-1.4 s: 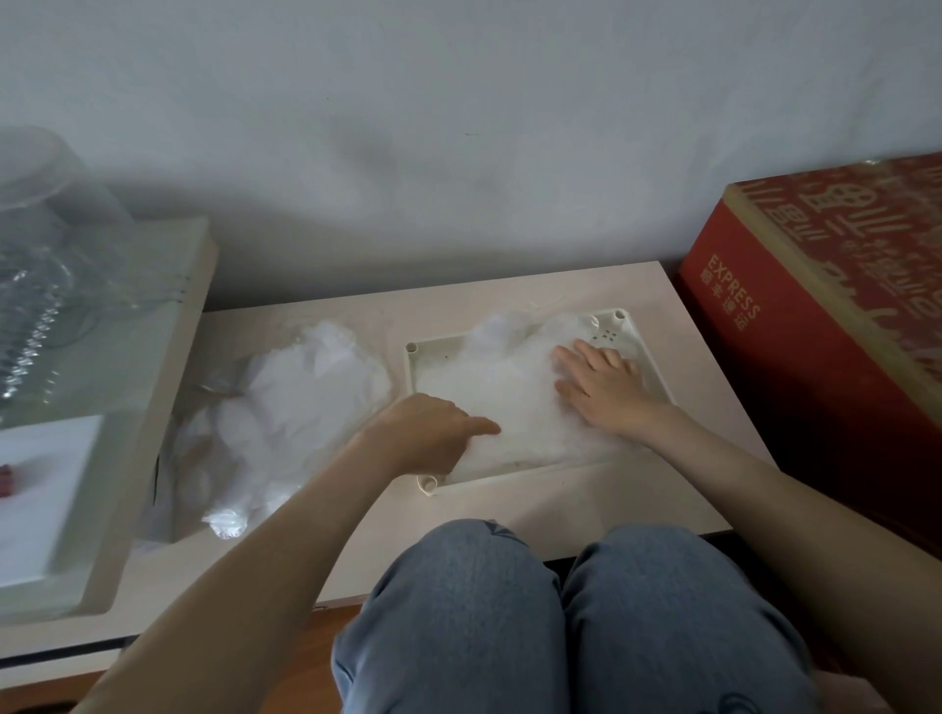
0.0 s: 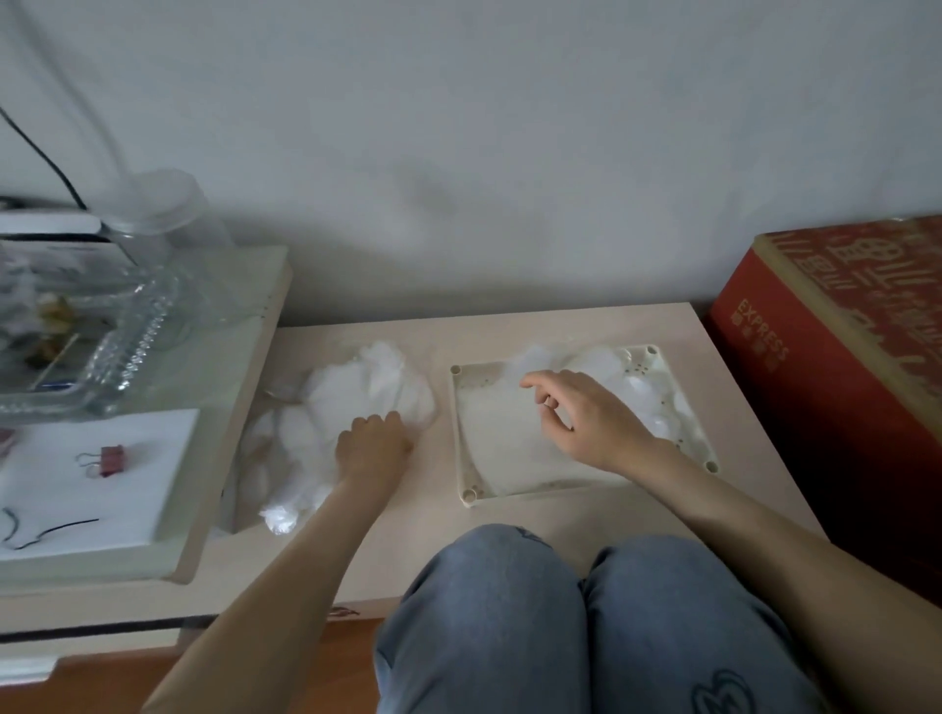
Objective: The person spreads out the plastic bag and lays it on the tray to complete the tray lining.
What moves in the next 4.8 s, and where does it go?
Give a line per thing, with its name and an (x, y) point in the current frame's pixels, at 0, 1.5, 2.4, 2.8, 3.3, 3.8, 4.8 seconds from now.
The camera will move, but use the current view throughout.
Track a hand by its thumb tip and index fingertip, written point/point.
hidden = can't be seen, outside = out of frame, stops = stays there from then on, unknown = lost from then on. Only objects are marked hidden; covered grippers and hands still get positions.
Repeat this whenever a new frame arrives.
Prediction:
clear disposable plastic glove: (361, 420) (546, 376) (635, 342) (607, 364) (572, 414) (554, 420) (569, 422)
left hand: (396, 432)/(390, 425) (510, 348)/(527, 340) (642, 275)/(682, 283) (576, 326)/(599, 319) (522, 408)/(535, 366) (502, 406)/(499, 396) (492, 401)/(502, 399)
right hand: (545, 406)/(524, 386) (566, 369)/(541, 362) (609, 341)/(559, 353) (679, 343)/(601, 344) (603, 394)/(592, 356) (577, 390)/(571, 365) (625, 417)/(618, 398)

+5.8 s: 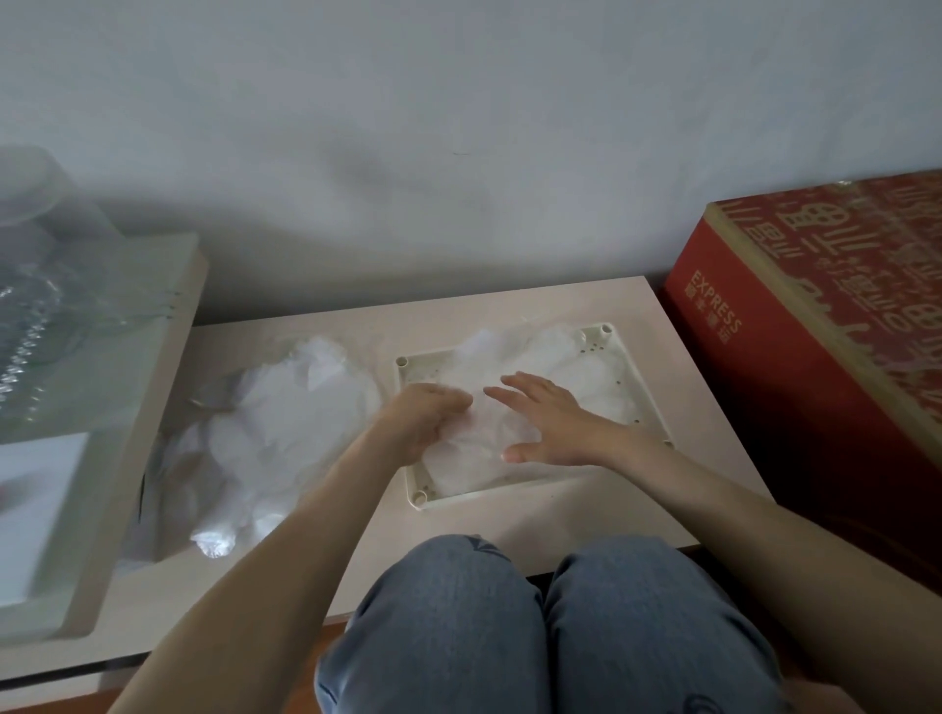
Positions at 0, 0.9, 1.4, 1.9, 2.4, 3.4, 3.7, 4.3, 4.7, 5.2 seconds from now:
clear disposable plastic glove: hidden hidden hidden hidden hidden (291, 424) (286, 428) (324, 417) (357, 366) (429, 304)
left hand: (469, 402)/(473, 407) (446, 408)/(467, 377) (436, 418)/(434, 377) (490, 429)/(480, 370) (501, 419)/(491, 368) (351, 437)/(337, 424) (322, 414)/(324, 419) (334, 350)/(331, 376) (345, 294)/(361, 296) (391, 283)/(411, 261)
right hand: (501, 451)/(486, 383) (488, 367)/(492, 360) (488, 331)/(504, 335) (493, 382)/(491, 340) (520, 414)/(518, 366) (458, 397)/(443, 358) (444, 403)/(430, 364) (418, 359)/(410, 389) (414, 338)/(407, 348) (479, 269)/(436, 308)

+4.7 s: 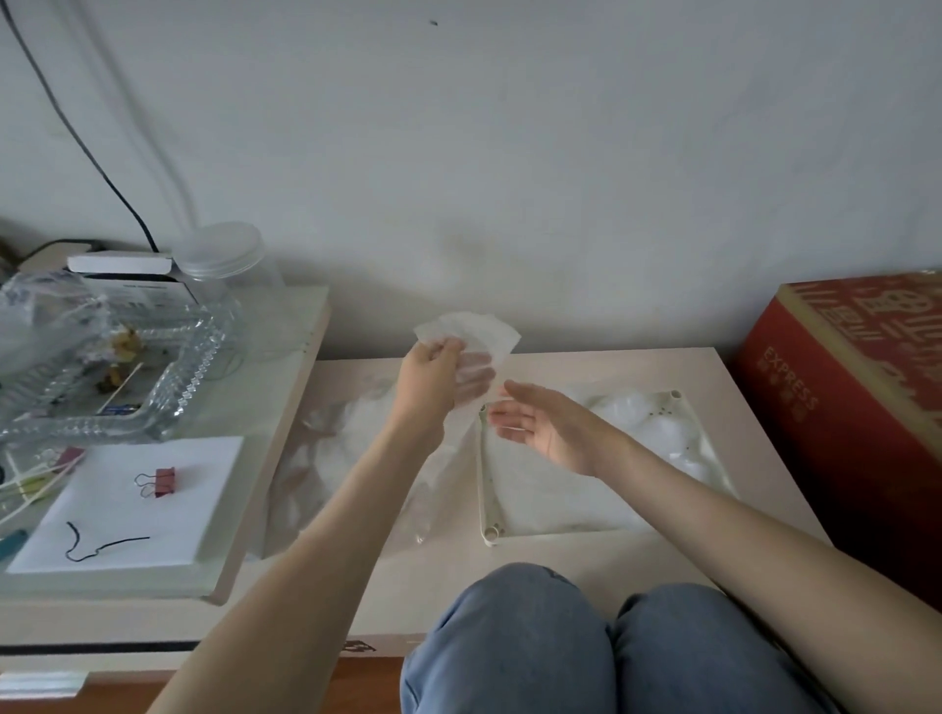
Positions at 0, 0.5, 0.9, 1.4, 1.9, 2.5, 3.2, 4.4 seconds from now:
clear disposable plastic glove: (453, 405) (518, 357) (548, 374) (571, 409) (591, 453) (598, 461) stops
left hand: (453, 344)/(465, 346) (490, 337)/(506, 320) (540, 334)/(532, 344) (474, 335)/(534, 354) (539, 437)/(539, 438) (561, 453)/(575, 425) (569, 471)/(560, 425) (569, 471)/(560, 426)
right hand: (506, 385)/(493, 394) (568, 331)/(523, 361) (551, 369)/(516, 405) (601, 390)/(586, 392) (615, 428)/(620, 417) (609, 439)/(603, 429) (640, 431)/(639, 425) (612, 488)/(604, 407)

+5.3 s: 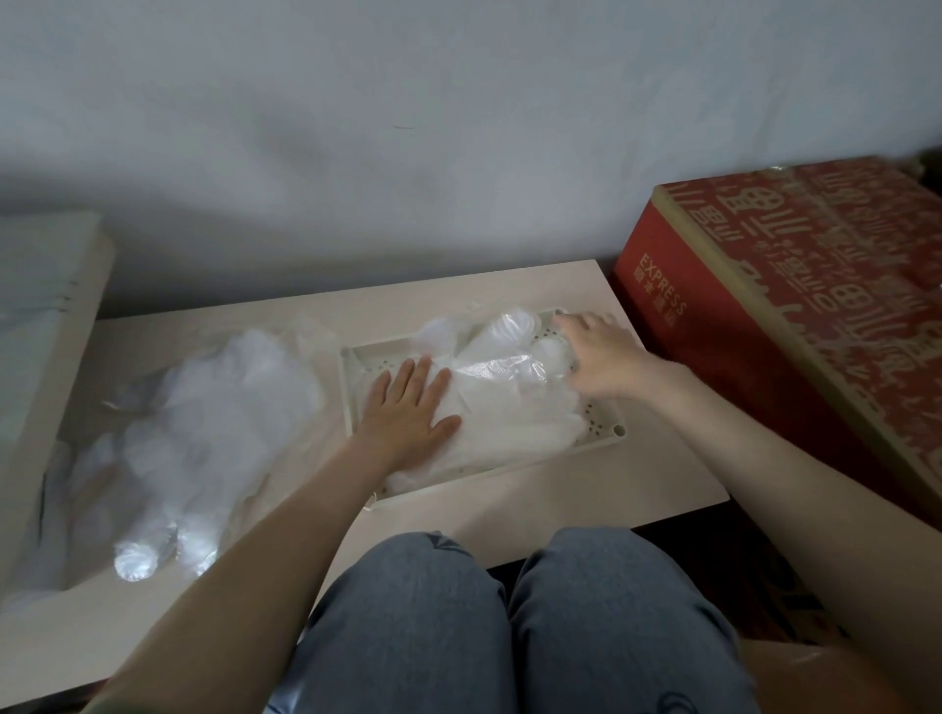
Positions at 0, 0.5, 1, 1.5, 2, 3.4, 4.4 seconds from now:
left hand: (454, 411)/(443, 363) (455, 412)/(442, 363) (455, 412)/(443, 363) (456, 412)/(442, 362) (455, 413)/(444, 362) (465, 414)/(442, 363) (271, 411)/(280, 424)
right hand: (573, 371)/(554, 315) (504, 403)/(491, 394) (536, 373)/(537, 338) (534, 317)/(539, 323) (533, 343)/(529, 362) (515, 396)/(532, 353) (441, 357)/(434, 318)

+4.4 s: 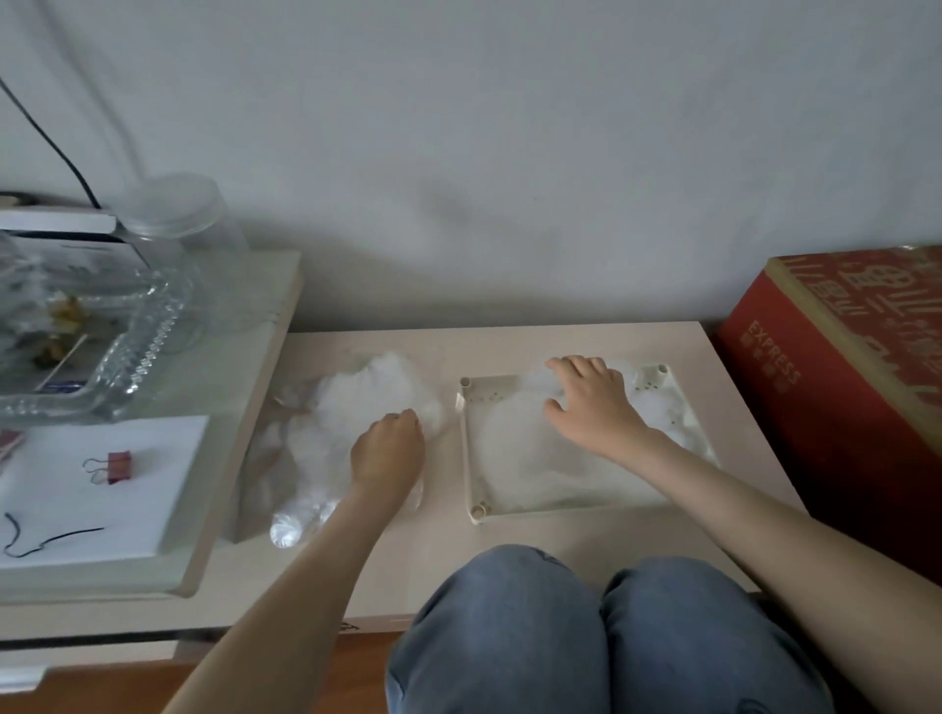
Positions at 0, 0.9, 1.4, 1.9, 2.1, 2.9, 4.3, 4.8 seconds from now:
clear disposable plastic glove: (368, 427) (512, 327) (572, 431) (572, 437) (570, 441) (583, 432) (585, 439) (594, 438)
left hand: (402, 423)/(406, 435) (506, 325)/(516, 296) (514, 396)/(519, 407) (505, 387)/(510, 390) (508, 404)/(512, 411) (576, 364)/(585, 372) (541, 360)/(545, 364) (562, 366)/(564, 363)
right hand: (553, 394)/(548, 360) (562, 348)/(553, 353) (616, 425)/(608, 407) (619, 420)/(602, 393) (604, 417)/(598, 403) (643, 360)/(595, 361) (631, 409)/(635, 392) (654, 386)/(658, 356)

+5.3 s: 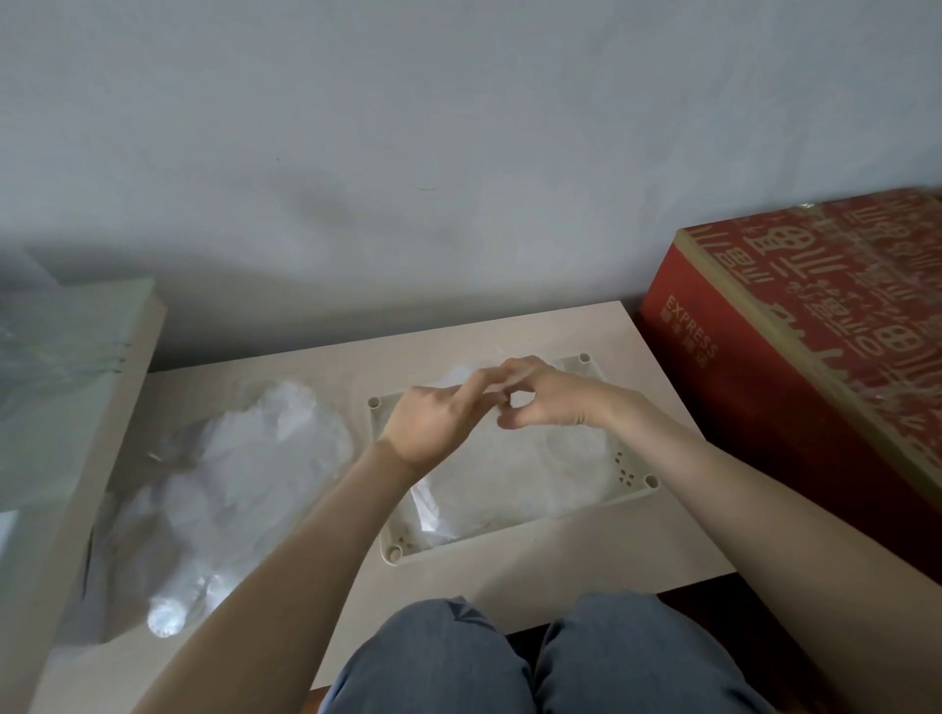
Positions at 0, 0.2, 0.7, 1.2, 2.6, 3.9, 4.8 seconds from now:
clear disposable plastic glove: (512, 453) (516, 455) (517, 450) (511, 450) (490, 450) (484, 454) (492, 455)
left hand: (496, 390)/(495, 372) (486, 399)/(476, 369) (472, 405)/(439, 354) (488, 478)/(486, 405) (467, 513)/(471, 445) (448, 422)/(467, 410) (457, 450)/(441, 436)
right hand: (498, 422)/(504, 417) (513, 407)/(525, 406) (515, 385)/(536, 383) (527, 358)/(525, 344) (513, 458)/(502, 405) (463, 424)/(466, 416) (469, 430)/(467, 416)

